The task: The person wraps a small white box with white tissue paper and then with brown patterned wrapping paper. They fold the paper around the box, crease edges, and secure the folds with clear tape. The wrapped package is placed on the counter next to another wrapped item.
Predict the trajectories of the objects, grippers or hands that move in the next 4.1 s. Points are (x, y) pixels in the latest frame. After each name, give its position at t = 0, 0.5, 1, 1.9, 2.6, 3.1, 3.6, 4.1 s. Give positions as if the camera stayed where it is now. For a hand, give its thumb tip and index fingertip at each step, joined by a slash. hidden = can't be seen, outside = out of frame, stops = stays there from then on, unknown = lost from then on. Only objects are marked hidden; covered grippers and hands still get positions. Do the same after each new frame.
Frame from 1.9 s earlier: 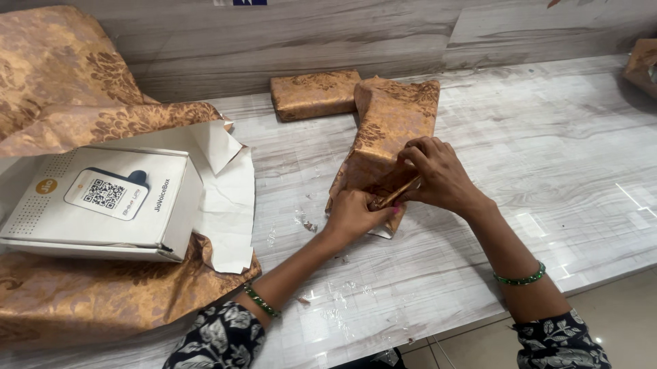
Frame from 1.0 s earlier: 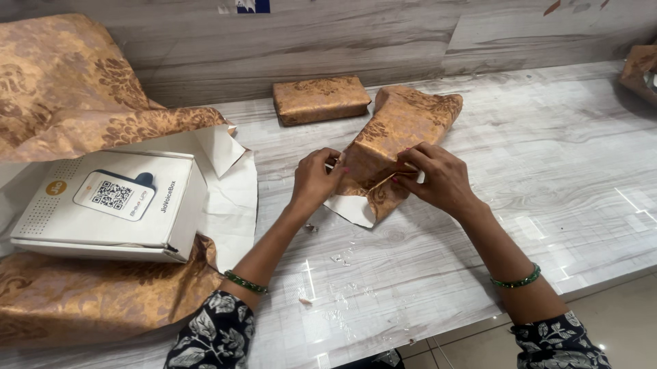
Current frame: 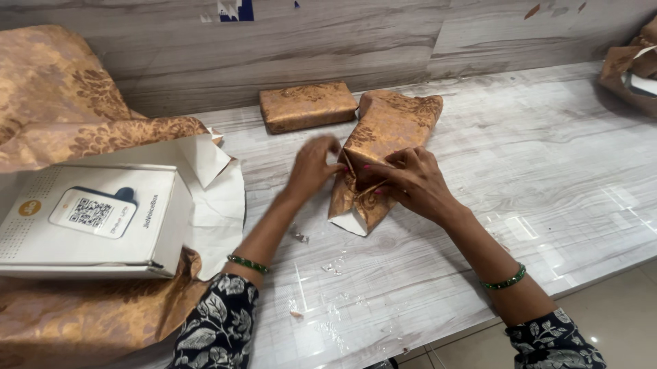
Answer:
box being wrapped in brown patterned paper: (386, 149) (386, 144) (384, 146) (373, 151) stops
left hand: (345, 167)/(340, 146) (355, 178)/(367, 131) (370, 167)/(360, 130) (355, 205)/(365, 154) (364, 190)/(361, 157) stops
right hand: (379, 194)/(368, 170) (383, 185)/(410, 133) (400, 167)/(426, 130) (375, 195)/(399, 155) (377, 197)/(395, 158) (377, 191)/(401, 156) (366, 234)/(373, 185) (370, 236)/(371, 220)

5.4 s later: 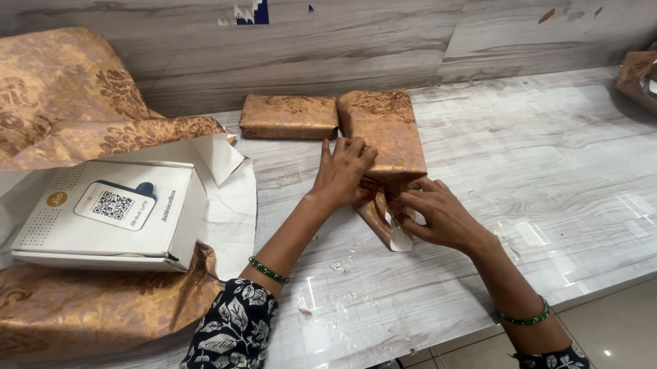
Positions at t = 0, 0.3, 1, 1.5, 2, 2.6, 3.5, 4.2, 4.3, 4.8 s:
left hand: (361, 185)/(372, 154) (370, 190)/(375, 154) (376, 186)/(375, 152) (369, 180)/(374, 152) (374, 185)/(376, 154) (372, 184)/(375, 151) (375, 188)/(373, 158) (375, 201)/(370, 152) (373, 192)/(372, 152) (365, 193)/(372, 156)
right hand: (401, 221)/(398, 211) (381, 206)/(398, 196) (388, 199)/(393, 183) (410, 210)/(406, 203) (394, 189)/(399, 184) (408, 231)/(391, 209) (385, 190)/(392, 181) (393, 221)/(392, 201) (391, 220)/(385, 201) (387, 217)/(370, 201)

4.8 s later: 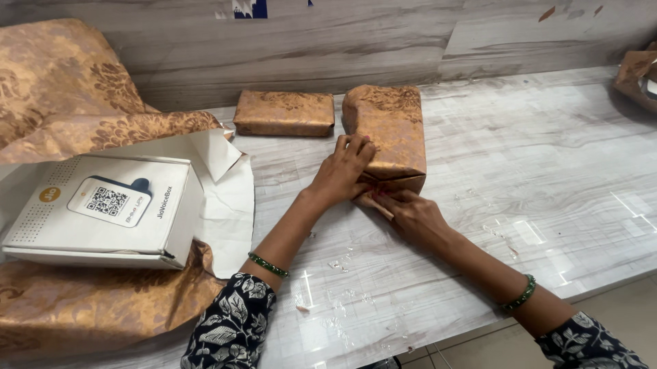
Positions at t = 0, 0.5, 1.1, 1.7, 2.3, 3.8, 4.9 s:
left hand: (364, 190)/(371, 152) (369, 194)/(373, 149) (365, 184)/(375, 150) (380, 175)/(379, 150) (381, 175)/(391, 151) (372, 170)/(391, 154) (368, 167)/(392, 154)
right hand: (386, 214)/(369, 198) (386, 192)/(380, 181) (380, 189)/(388, 176) (394, 172)/(398, 163) (394, 162)/(396, 158) (358, 231)/(352, 228) (348, 227)/(348, 221)

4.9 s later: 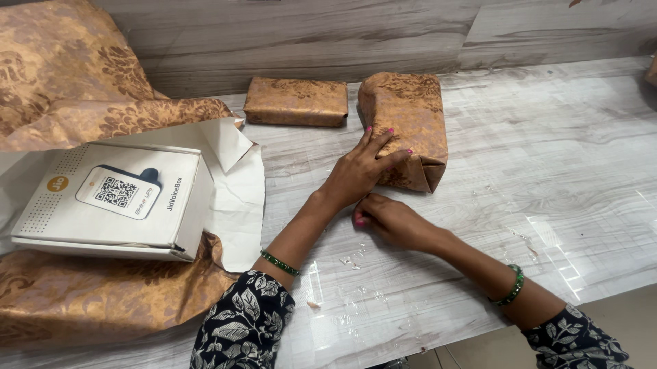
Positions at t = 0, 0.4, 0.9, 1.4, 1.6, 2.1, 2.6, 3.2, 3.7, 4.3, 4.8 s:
piece of clear tape: (360, 227) (360, 227) (360, 227) (360, 227) (360, 227) (352, 228) (411, 172) (413, 159) (408, 153) (411, 151) (410, 144)
right hand: (359, 223)/(360, 217) (358, 226)/(357, 220) (355, 235)/(350, 224) (357, 233)/(350, 226) (358, 241)/(346, 223) (357, 233)/(349, 223) (414, 171)/(404, 157) (418, 161)/(416, 130) (414, 156)/(412, 127) (417, 148)/(416, 115) (413, 143)/(421, 109)

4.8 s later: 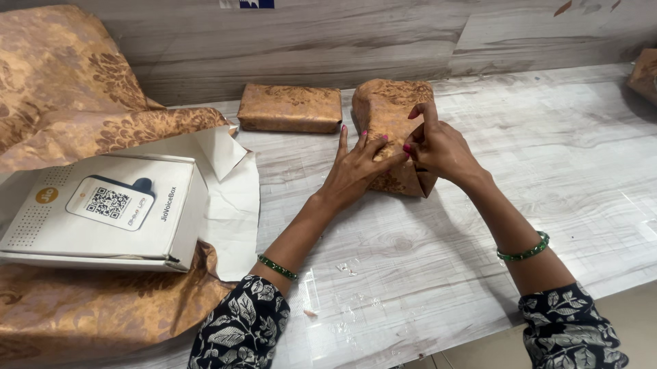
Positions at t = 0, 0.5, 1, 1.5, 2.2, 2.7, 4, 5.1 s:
piece of clear tape: (403, 150) (419, 130) (401, 160) hidden hidden (400, 180) (406, 146) (403, 155)
left hand: (376, 162)/(408, 155) (377, 164)/(407, 158) (375, 163)/(404, 154) (380, 172)/(394, 147) (391, 162)/(368, 118) (392, 188)/(403, 160) (390, 167)/(394, 138) (396, 158)/(395, 146)
right hand: (406, 148)/(413, 114) (420, 130)/(425, 110) (403, 170)/(404, 131) (427, 136)/(430, 111) (429, 128)/(422, 131) (410, 184)/(415, 170) (414, 147)/(417, 105) (412, 158)/(411, 113)

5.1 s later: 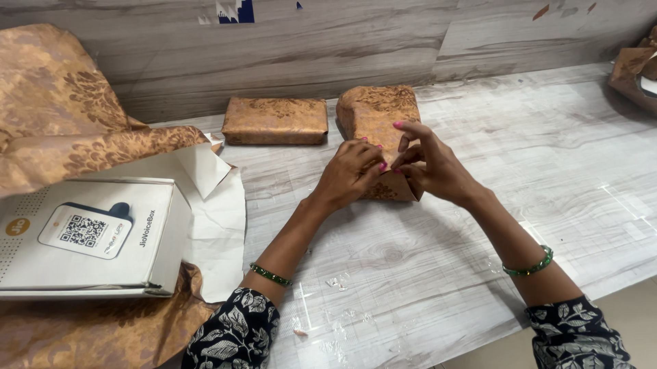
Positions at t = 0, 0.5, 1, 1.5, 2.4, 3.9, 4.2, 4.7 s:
piece of clear tape: (389, 168) (389, 159) (389, 157) (399, 152) (396, 156) (401, 152) (413, 137) (405, 153)
left hand: (382, 170)/(381, 158) (379, 181)/(385, 160) (379, 176)/(391, 162) (383, 178)/(391, 156) (383, 176)/(390, 157) (381, 169)/(396, 157) (378, 169)/(396, 156) (385, 179)/(386, 149)
right hand: (399, 170)/(394, 126) (396, 164)/(401, 102) (393, 160)/(401, 107) (410, 146)/(404, 121) (400, 160)/(407, 119) (405, 153)/(419, 117) (418, 136)/(424, 106) (414, 157)/(405, 146)

